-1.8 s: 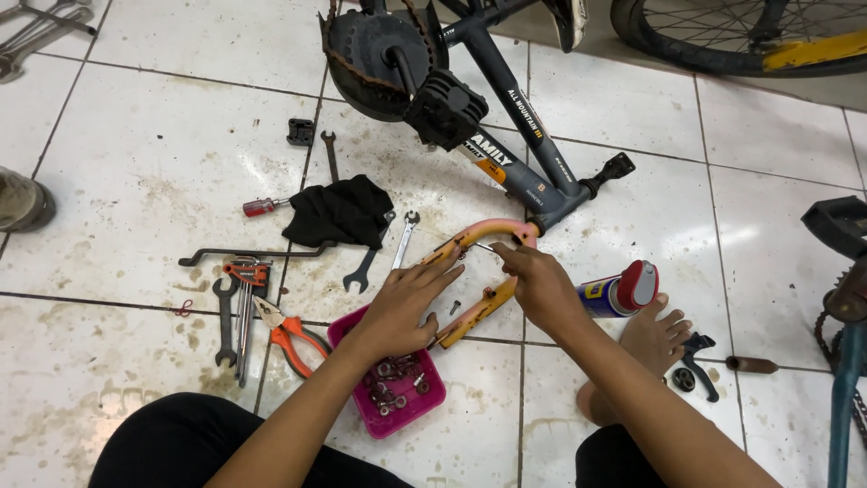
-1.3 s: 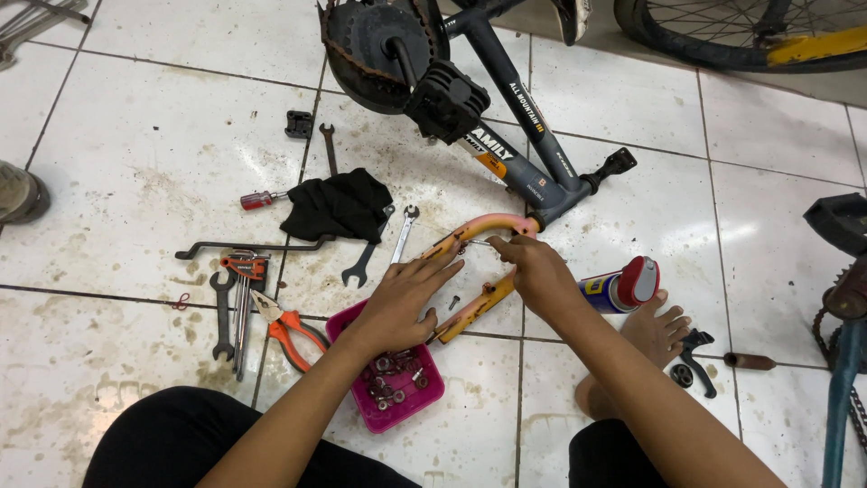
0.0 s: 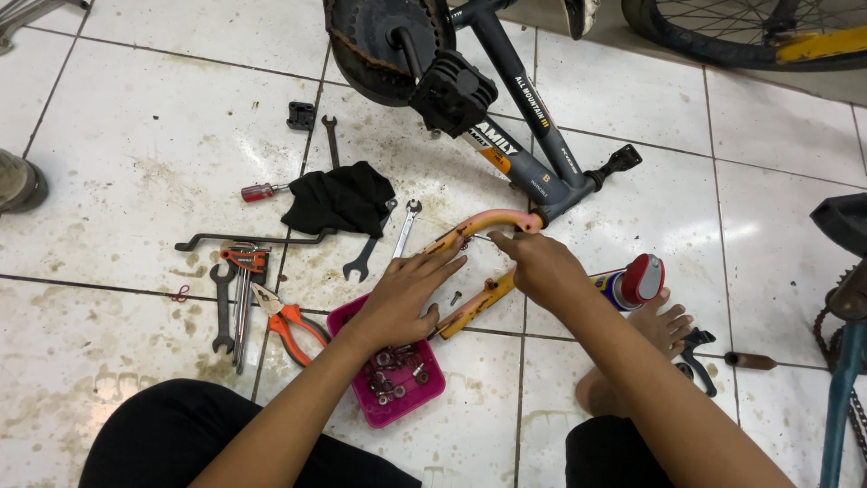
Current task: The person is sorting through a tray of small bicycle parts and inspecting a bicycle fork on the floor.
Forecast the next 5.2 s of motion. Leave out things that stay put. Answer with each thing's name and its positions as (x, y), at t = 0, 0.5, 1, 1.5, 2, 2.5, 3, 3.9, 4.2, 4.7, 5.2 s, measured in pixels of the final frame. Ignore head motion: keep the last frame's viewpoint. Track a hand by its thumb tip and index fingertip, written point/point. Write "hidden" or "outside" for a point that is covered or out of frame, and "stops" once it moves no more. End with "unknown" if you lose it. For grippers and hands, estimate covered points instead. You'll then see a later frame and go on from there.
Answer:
long silver hex key: (492, 240) (486, 252) (464, 291) (491, 270) (516, 249) (521, 237) (522, 224) hidden hidden (526, 245) (520, 235)
right hand: (526, 265)/(492, 241) (500, 282)/(487, 255) (447, 272)/(447, 278) (515, 244)/(496, 212) (507, 253)/(477, 234) (508, 249)/(474, 233) (506, 242)/(472, 233) (502, 256)/(471, 237) (481, 268)/(478, 237) (497, 240)/(479, 224) (501, 244)/(474, 235)

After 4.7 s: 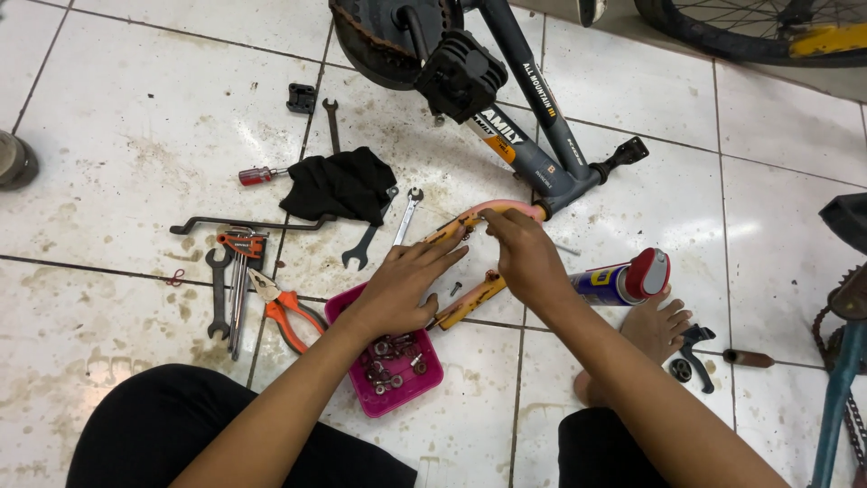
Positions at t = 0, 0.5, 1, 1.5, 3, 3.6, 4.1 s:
long silver hex key: (528, 237) (522, 228) (522, 213) (521, 218) hidden hidden (525, 209)

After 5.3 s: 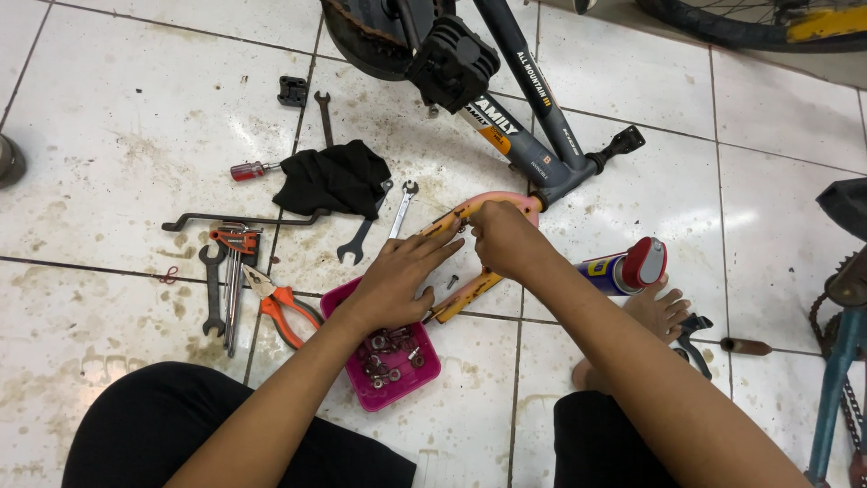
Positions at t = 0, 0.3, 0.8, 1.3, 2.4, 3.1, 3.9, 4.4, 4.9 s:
long silver hex key: (489, 264) (481, 281) (485, 280) (484, 277) hidden (525, 228) (465, 281) (453, 277) (477, 256)
right hand: (481, 247)/(479, 246) (465, 233)/(464, 257) (469, 230)/(464, 233) (476, 234)/(476, 228) (480, 219)/(472, 216) (481, 226)/(470, 220) (466, 224)/(467, 225) (470, 225)/(467, 224) (482, 213)/(480, 210)

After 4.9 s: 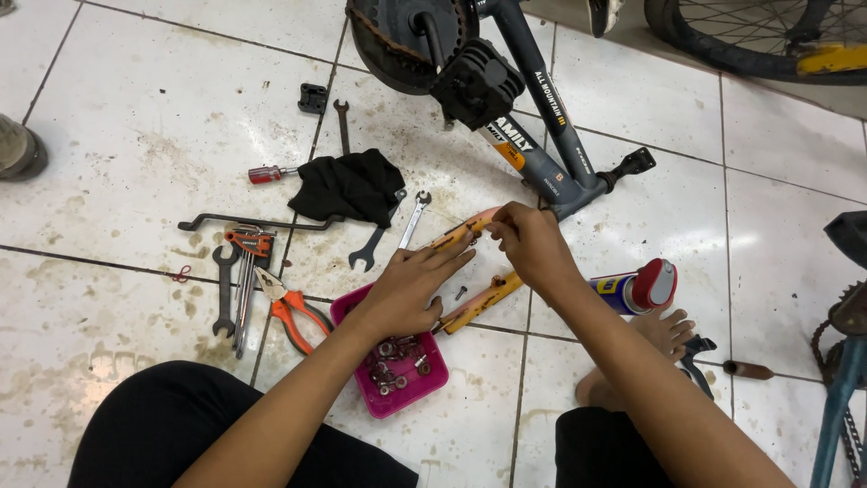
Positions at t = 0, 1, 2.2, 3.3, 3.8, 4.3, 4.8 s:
long silver hex key: (488, 268) (535, 230) (483, 292) (520, 236) (538, 228) (536, 223) (531, 223)
right hand: (495, 226)/(493, 223) (494, 236)/(483, 240) (480, 238)/(475, 244) (500, 239)/(483, 230) (489, 240)/(480, 242) (489, 241)/(481, 243) (490, 243)/(479, 229)

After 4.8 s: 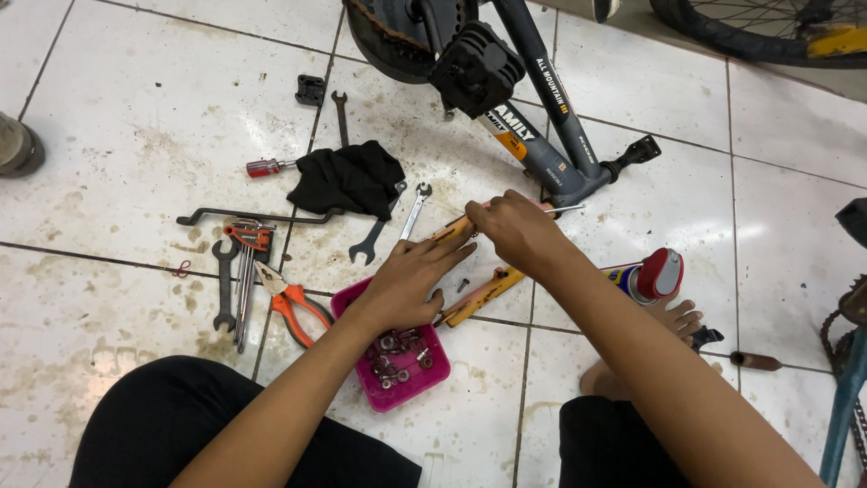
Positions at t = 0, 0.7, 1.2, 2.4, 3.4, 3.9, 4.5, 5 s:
long silver hex key: (534, 214) (513, 255) (506, 279) (534, 226) (535, 209) hidden hidden (529, 219)
right hand: (491, 234)/(480, 220) (486, 238)/(507, 258) (477, 228)/(492, 253) (501, 222)/(486, 223) (502, 223)/(489, 231) (488, 227)/(492, 240) (489, 219)/(477, 217) (504, 222)/(486, 223)

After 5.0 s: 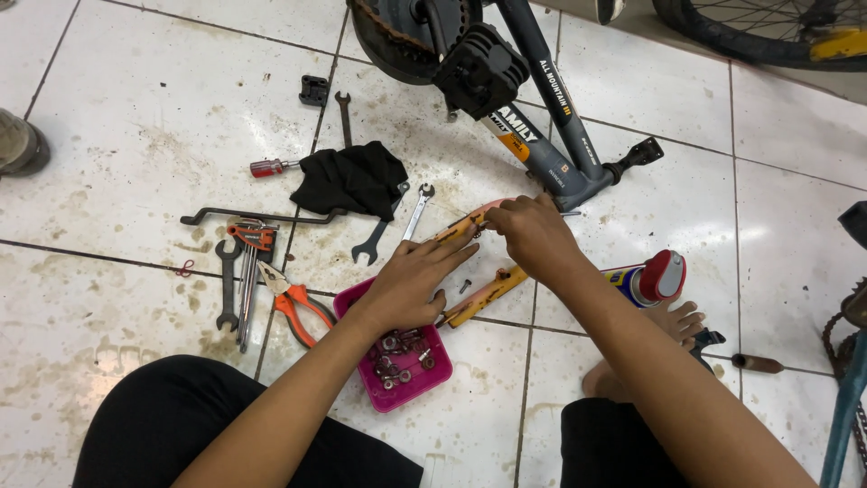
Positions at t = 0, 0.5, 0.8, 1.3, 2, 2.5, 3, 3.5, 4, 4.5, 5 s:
long silver hex key: (531, 220) (536, 205) (535, 199) (534, 199) (519, 246) (509, 281) (501, 284) (513, 261) (524, 239) (535, 218) (541, 227)
right hand: (506, 223)/(487, 224) (504, 221)/(490, 228) (503, 223)/(489, 226) (505, 223)/(491, 232) (503, 239)/(495, 243) (493, 231)/(492, 250) (490, 226)/(490, 250) (488, 231)/(492, 251) (488, 215)/(485, 211) (502, 225)/(484, 224) (506, 232)/(493, 237)

